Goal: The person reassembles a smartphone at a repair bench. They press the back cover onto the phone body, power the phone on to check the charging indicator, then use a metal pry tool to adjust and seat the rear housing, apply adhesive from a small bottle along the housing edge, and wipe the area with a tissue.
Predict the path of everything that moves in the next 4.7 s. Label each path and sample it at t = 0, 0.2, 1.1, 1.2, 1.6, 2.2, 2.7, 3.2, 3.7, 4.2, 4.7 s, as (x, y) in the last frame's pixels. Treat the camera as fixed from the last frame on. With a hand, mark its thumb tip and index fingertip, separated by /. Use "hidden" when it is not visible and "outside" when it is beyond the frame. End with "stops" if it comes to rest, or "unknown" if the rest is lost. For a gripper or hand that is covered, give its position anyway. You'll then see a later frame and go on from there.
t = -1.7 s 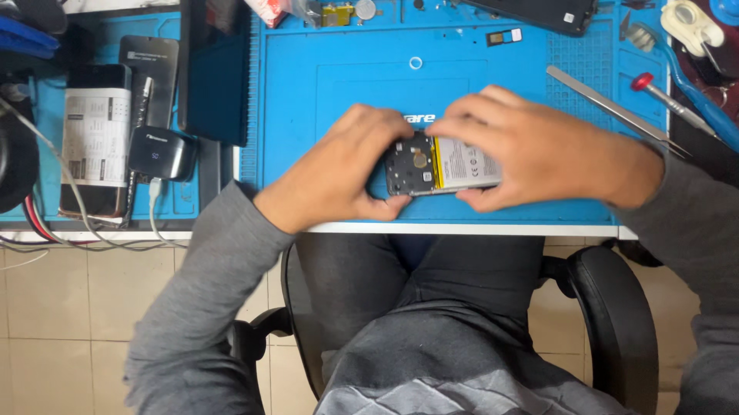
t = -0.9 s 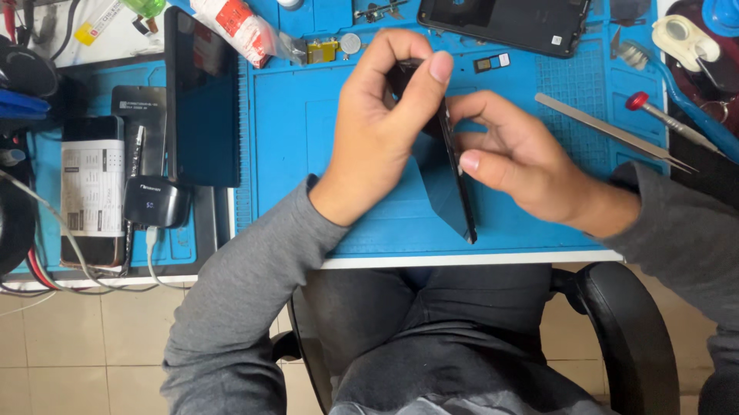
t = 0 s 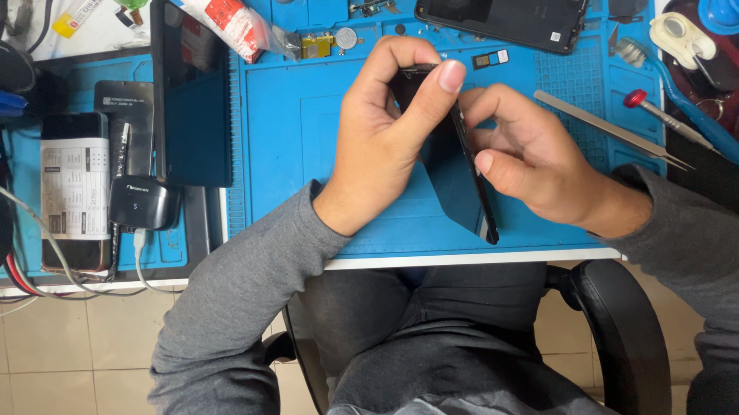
right hand: (481, 162)/(464, 134) (483, 163)/(468, 138) (488, 156)/(480, 140) (489, 157)/(478, 136) (488, 157)/(475, 136) stops

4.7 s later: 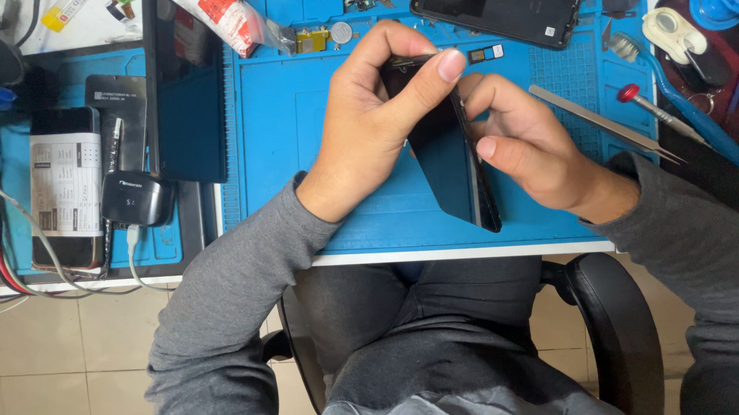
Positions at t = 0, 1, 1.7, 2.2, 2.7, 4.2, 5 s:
left hand: (450, 67)/(433, 77) (454, 74)/(432, 73) (476, 100)/(441, 77) stops
right hand: (486, 147)/(467, 132) (485, 145)/(464, 132) (483, 148)/(486, 145) stops

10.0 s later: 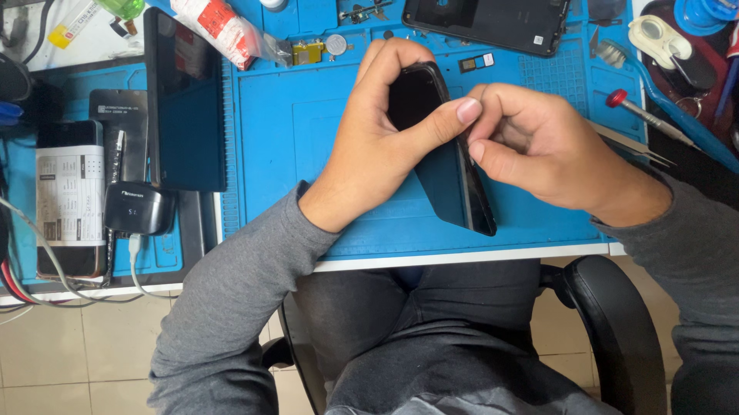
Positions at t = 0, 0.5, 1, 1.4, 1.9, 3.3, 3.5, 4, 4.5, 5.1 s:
black smartphone with open back: (443, 153) (443, 152) (443, 153) (443, 153) (443, 153) (443, 152) (443, 152) (443, 153) (443, 152) (439, 121)
left hand: (470, 113)/(434, 88) (469, 109)/(431, 85) (468, 110)/(429, 87) (469, 111)/(430, 90) (468, 111)/(429, 96) (469, 109)/(429, 95) (468, 110)/(429, 95) (468, 110)/(429, 95) (465, 112)/(427, 97) (466, 81)/(426, 41)
right hand: (477, 153)/(483, 151) (476, 152)/(482, 151) (475, 152)/(481, 151) (476, 153)/(482, 150) (475, 155)/(481, 151) (474, 154)/(480, 150) (474, 154)/(480, 150) (473, 154)/(479, 150) (474, 154)/(482, 150) (463, 196)/(449, 147)

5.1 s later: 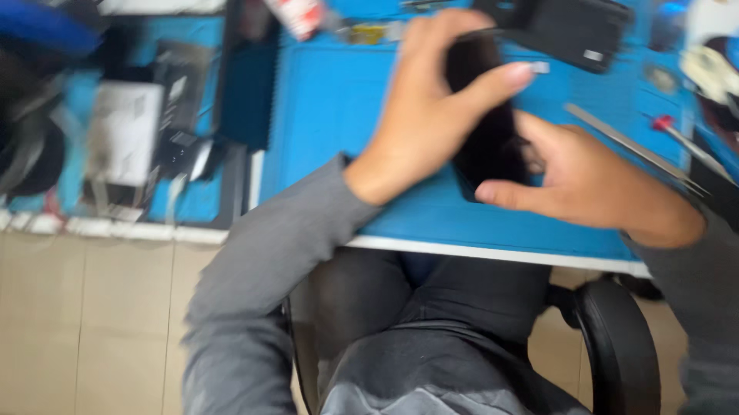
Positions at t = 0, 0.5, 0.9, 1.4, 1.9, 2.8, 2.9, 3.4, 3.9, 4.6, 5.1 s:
black smartphone with open back: (485, 118) (517, 98) (519, 109) (525, 87) (545, 74) (556, 86) (558, 92) (569, 92) (589, 90) outside (513, 6)
pale green charging cable: hidden hidden hidden (93, 255) (119, 283) (265, 215) (265, 214) (264, 213) (264, 218) (222, 236) (243, 217)
left hand: (524, 78)/(492, 35) (77, 229)/(66, 227) (92, 242)/(87, 237) (131, 273)/(138, 275) (190, 332)/(192, 339) (442, 198)/(452, 183) (450, 198)/(459, 182) (456, 192)/(470, 165) (456, 190)/(466, 174) (453, 158)/(453, 147) (460, 164)/(456, 149)
right hand: (493, 196)/(486, 147) (522, 123)/(502, 78) (518, 111)/(497, 82) (530, 113)/(513, 65) (573, 83)/(520, 88) (568, 106)/(525, 102) (566, 113)/(530, 93) (560, 114)/(531, 93) (538, 136)/(557, 76) (529, 50)/outside (510, 70)/(500, 17)

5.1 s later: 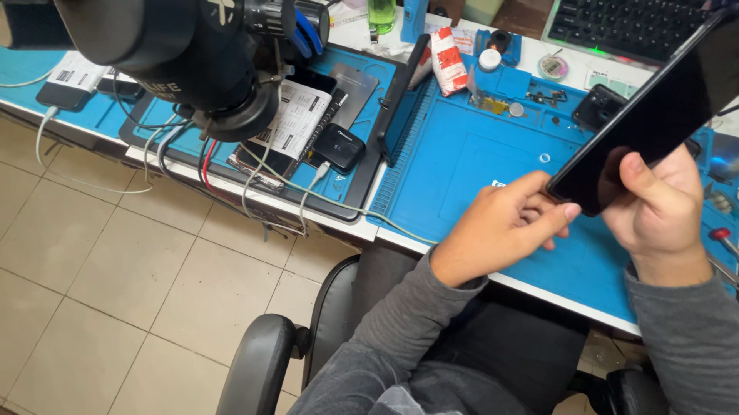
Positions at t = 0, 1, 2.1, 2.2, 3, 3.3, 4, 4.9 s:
black smartphone with open back: (647, 113) (599, 154) (590, 158) (588, 155) (606, 171) (599, 165) (571, 150) (576, 163)
pale green charging cable: (360, 211) (380, 212) (386, 215) (386, 215) (382, 225) (376, 227) (365, 225) (373, 220)
left hand: (573, 213)/(563, 204) (549, 205)/(552, 194) (540, 208)/(546, 191) (538, 206)/(544, 188) (549, 207)/(545, 201) (535, 203)/(530, 198) (533, 192)/(537, 164) (538, 202)/(543, 176)
right hand: (633, 155)/(626, 119) (580, 187)/(573, 164) (565, 198)/(567, 154) (566, 198)/(585, 138) (714, 134)/(694, 124) (681, 140)/(683, 110) (612, 168)/(647, 89) (610, 186)/(663, 113)

